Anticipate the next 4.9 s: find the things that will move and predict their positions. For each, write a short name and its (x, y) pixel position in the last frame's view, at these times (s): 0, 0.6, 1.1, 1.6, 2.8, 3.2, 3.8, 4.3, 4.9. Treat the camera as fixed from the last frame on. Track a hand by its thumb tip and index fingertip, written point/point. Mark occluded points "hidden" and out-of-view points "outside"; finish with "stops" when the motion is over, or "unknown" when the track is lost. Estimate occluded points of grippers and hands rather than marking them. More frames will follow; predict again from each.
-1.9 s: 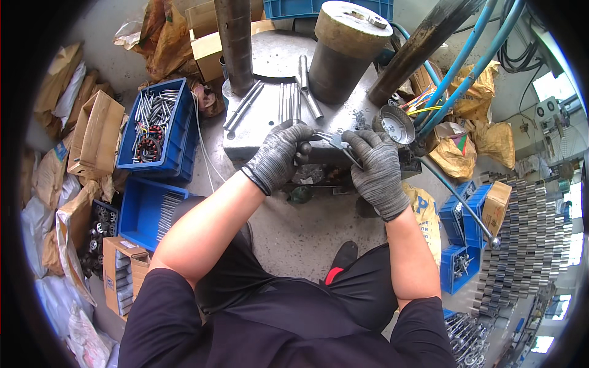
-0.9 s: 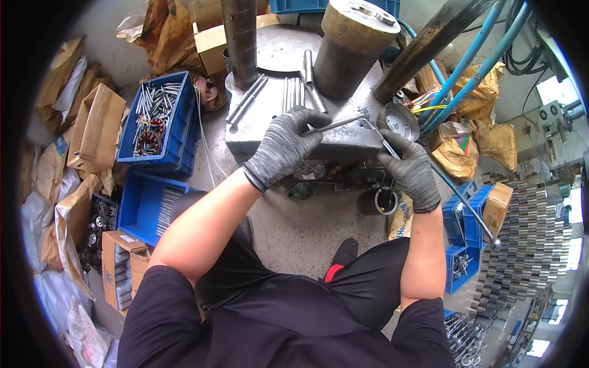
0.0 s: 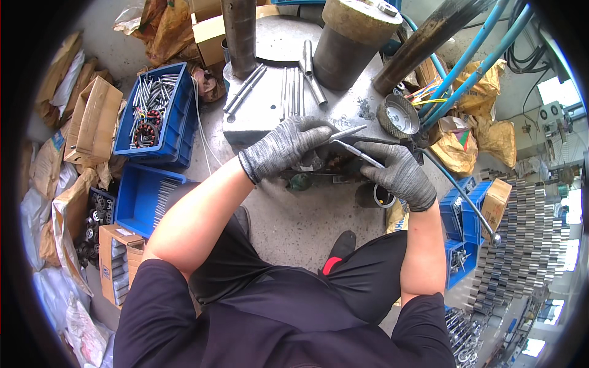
metal circlip pliers: (357, 153) (359, 152) (367, 156) (361, 166) (340, 135) (370, 128) (372, 130) (356, 136) (348, 137)
steel shaft: (342, 134) (331, 136) (291, 88) (262, 73) hidden (254, 95) stops
steel shaft: (283, 93) (283, 93) (283, 93) (283, 93) (286, 81) (303, 79) (347, 116) (315, 94) (318, 97)
left hand: (330, 133)/(333, 135) (326, 127)/(339, 131) (295, 103)/(301, 101) (255, 91)/(260, 75) (273, 97)/(276, 77) (299, 84)/(304, 79) (343, 140)/(341, 139) (317, 115)/(321, 118) (314, 113)/(315, 117)
right hand: (365, 171)/(355, 147) (358, 169)/(351, 142) (365, 180)/(355, 155) (358, 186)/(357, 160) (350, 146)/(351, 135) (358, 135)/(362, 128) (347, 143)/(354, 133) (354, 159)/(361, 123) (366, 158)/(356, 129)

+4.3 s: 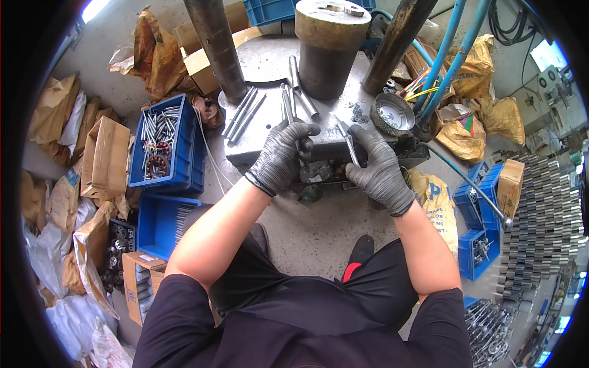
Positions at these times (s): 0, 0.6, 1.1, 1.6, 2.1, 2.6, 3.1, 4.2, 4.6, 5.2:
metal circlip pliers: (349, 142) (340, 145) (372, 135) (368, 149) (341, 165) (347, 160) (344, 160) (344, 149) (332, 141) (345, 135)
steel shaft: (290, 112) (294, 113) (324, 122) (338, 135) (338, 139) (329, 137) (325, 135) (301, 110) (304, 105) (298, 102)
left hand: (308, 129)/(312, 130) (305, 127)/(307, 131) (311, 134)/(316, 123) (317, 145)/(318, 129) (320, 146)/(328, 141) (307, 142)/(327, 130) (306, 140)/(333, 138) (299, 122)/(310, 107) (301, 118)/(314, 105) (290, 118)/(313, 104)
right hand: (350, 165)/(351, 129) (362, 162)/(346, 135) (370, 147)/(368, 124) (372, 165)/(362, 142) (348, 180)/(337, 158) (352, 180)/(338, 155) (349, 175)/(338, 149) (357, 160)/(350, 140) (344, 149)/(338, 133) (349, 141)/(348, 132)

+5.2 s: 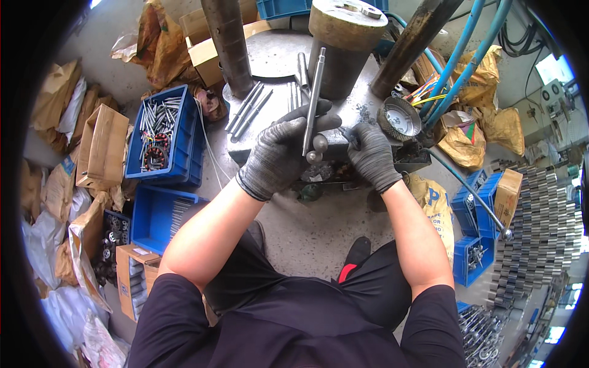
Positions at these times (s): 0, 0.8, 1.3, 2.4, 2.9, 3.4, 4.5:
metal circlip pliers: (351, 137) (376, 133) (394, 132) (380, 139) (374, 143) (362, 126) (348, 149)
steel shaft: (314, 101) (337, 112) (333, 116) (342, 128) (337, 125) (329, 118) (304, 108)
left hand: (301, 117)/(324, 104) (333, 156)/(337, 116) (319, 132)/(338, 118) (349, 155)/(347, 149) (341, 155)/(337, 150) (330, 146)/(333, 144) (317, 135)/(314, 138)
right hand: (354, 143)/(354, 134) (364, 140)/(368, 131) (370, 144)/(377, 134) (352, 155)/(361, 143) (348, 158)/(355, 147) (360, 133)/(364, 126) (372, 163)/(357, 139)

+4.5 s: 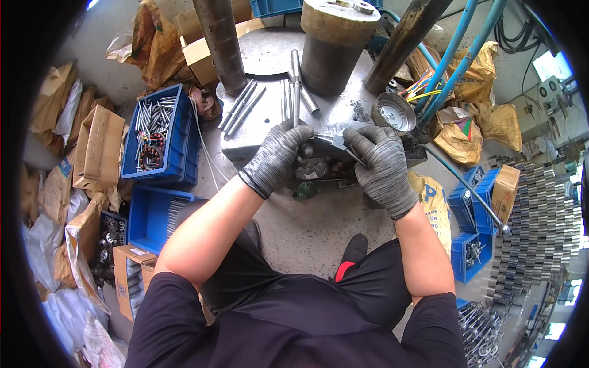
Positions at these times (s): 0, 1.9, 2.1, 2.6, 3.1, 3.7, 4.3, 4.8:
metal circlip pliers: (341, 144) (369, 153) (357, 158) (354, 162) (358, 161) (368, 135) (366, 149) (342, 140)
steel shaft: (296, 105) (340, 136) (339, 141) (341, 144) (329, 146) (269, 100) (258, 90) hidden
steel shaft: (282, 104) (282, 104) (282, 104) (282, 104) (282, 104) (282, 104) (282, 104) (270, 91)
left hand: (309, 132)/(307, 134) (318, 144)/(327, 129) (324, 146)/(331, 140) (325, 146)/(330, 150) (320, 140)/(335, 148) (264, 118)/(270, 96) (259, 108)/(257, 100) (275, 115)/(275, 101)
right hand: (366, 158)/(350, 134) (373, 170)/(363, 147) (366, 176)/(355, 151) (363, 178)/(353, 155) (361, 181)/(350, 153) (365, 159)/(359, 147) (365, 155)/(363, 143) (351, 148)/(350, 137)

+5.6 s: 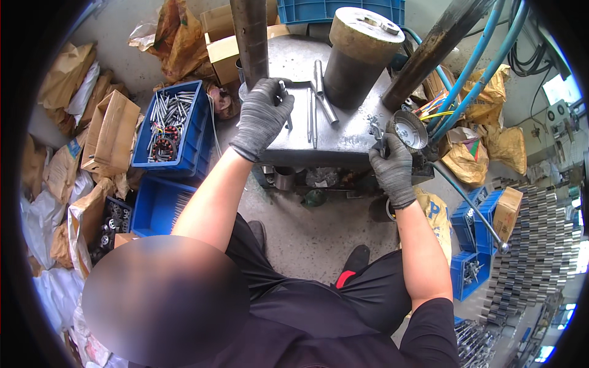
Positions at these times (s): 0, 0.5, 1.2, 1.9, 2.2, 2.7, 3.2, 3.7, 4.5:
metal circlip pliers: (381, 143) (395, 142) (368, 151) (359, 153) (359, 154) (389, 148) (371, 167) (374, 163) (360, 170)
steel shaft: (286, 106) (342, 119) (328, 121) (314, 117) (315, 118) (347, 131) (359, 149) (360, 146) (354, 149)
left hand: (291, 100)/(288, 86) (348, 140)/(350, 136) (342, 141)/(341, 140) (329, 136)/(330, 135) (330, 136)/(330, 137) (333, 140)/(336, 132) (339, 157)/(344, 143) (339, 157)/(350, 140) (331, 151)/(350, 145)
right hand: (373, 151)/(376, 142) (370, 155)/(375, 143) (359, 168)/(363, 145) (374, 172)/(365, 144) (375, 171)/(365, 145) (385, 163)/(386, 143) (377, 184)/(368, 162) (377, 184)/(369, 161) (364, 188)/(354, 166)

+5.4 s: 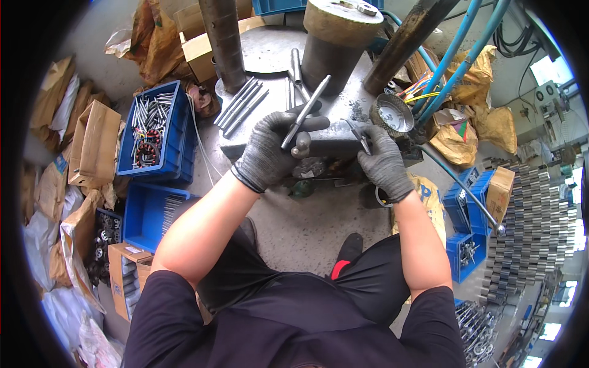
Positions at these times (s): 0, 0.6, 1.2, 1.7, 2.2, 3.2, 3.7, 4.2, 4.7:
metal circlip pliers: (360, 138) (341, 131) (351, 109) (356, 122) (356, 131) (344, 141) (337, 141) (375, 132) (374, 144)
steel shaft: (306, 112) (301, 102) (312, 112) (309, 117) (305, 118) (293, 105) (291, 105) (322, 110) (326, 131)
left hand: (291, 114)/(314, 108) (306, 122)/(310, 112) (309, 129)/(320, 124) (306, 129)/(317, 127) (305, 127)/(314, 127) (313, 127)/(312, 128) (306, 125)/(305, 127) (311, 126)/(315, 116) (311, 137)/(318, 121)
right hand: (363, 150)/(363, 133) (342, 146)/(347, 129) (344, 123)/(356, 106) (354, 134)/(359, 123) (357, 138)/(360, 131) (347, 163)/(346, 125) (355, 158)/(343, 129) (367, 144)/(369, 123) (375, 159)/(370, 138)

